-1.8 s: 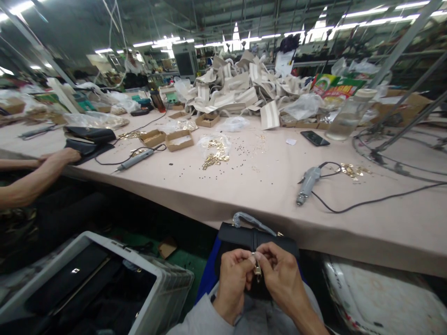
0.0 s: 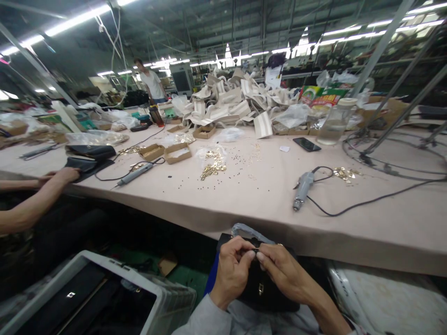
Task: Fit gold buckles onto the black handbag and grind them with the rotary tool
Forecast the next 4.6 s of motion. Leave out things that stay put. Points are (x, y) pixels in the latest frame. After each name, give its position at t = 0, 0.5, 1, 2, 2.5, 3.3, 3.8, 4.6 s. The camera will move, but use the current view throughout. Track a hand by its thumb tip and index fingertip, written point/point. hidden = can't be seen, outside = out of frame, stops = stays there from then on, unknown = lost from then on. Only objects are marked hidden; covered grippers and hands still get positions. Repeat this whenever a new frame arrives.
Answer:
left hand: (254, 251)/(256, 255) (255, 256)/(256, 260) (256, 259)/(256, 262) (258, 258)/(257, 257) (259, 257)/(259, 257) (258, 253)/(258, 259) (255, 253)/(258, 260) (256, 256)/(258, 264)

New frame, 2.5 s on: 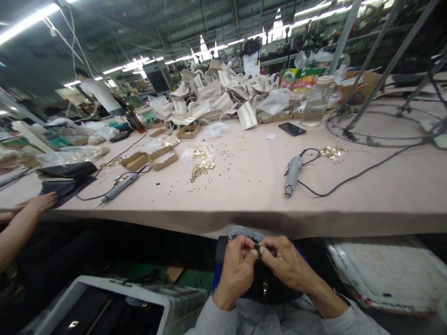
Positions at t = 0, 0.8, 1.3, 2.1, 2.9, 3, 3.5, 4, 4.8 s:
right hand: (260, 249)/(264, 263) (259, 251)/(263, 266) (258, 250)/(263, 265) (258, 251)/(267, 267) (261, 255)/(269, 269) (261, 254)/(269, 269) (261, 253)/(270, 268) (261, 251)/(268, 266) (263, 263)/(267, 268)

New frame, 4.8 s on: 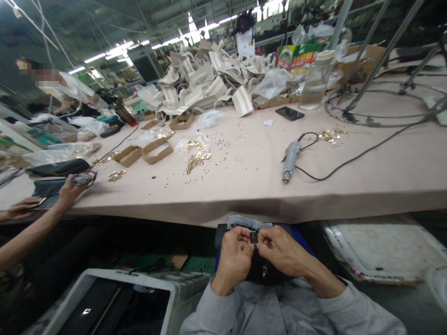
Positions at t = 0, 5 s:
right hand: (261, 248)/(265, 252) (195, 157)/(198, 155)

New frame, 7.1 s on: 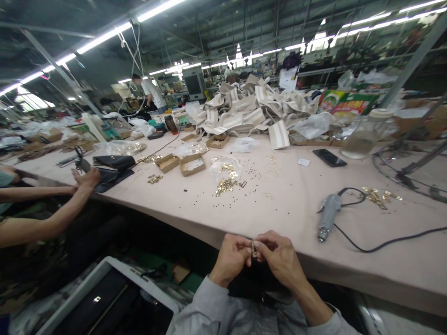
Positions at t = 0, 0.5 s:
right hand: (254, 241)/(254, 245) (256, 254)/(253, 245)

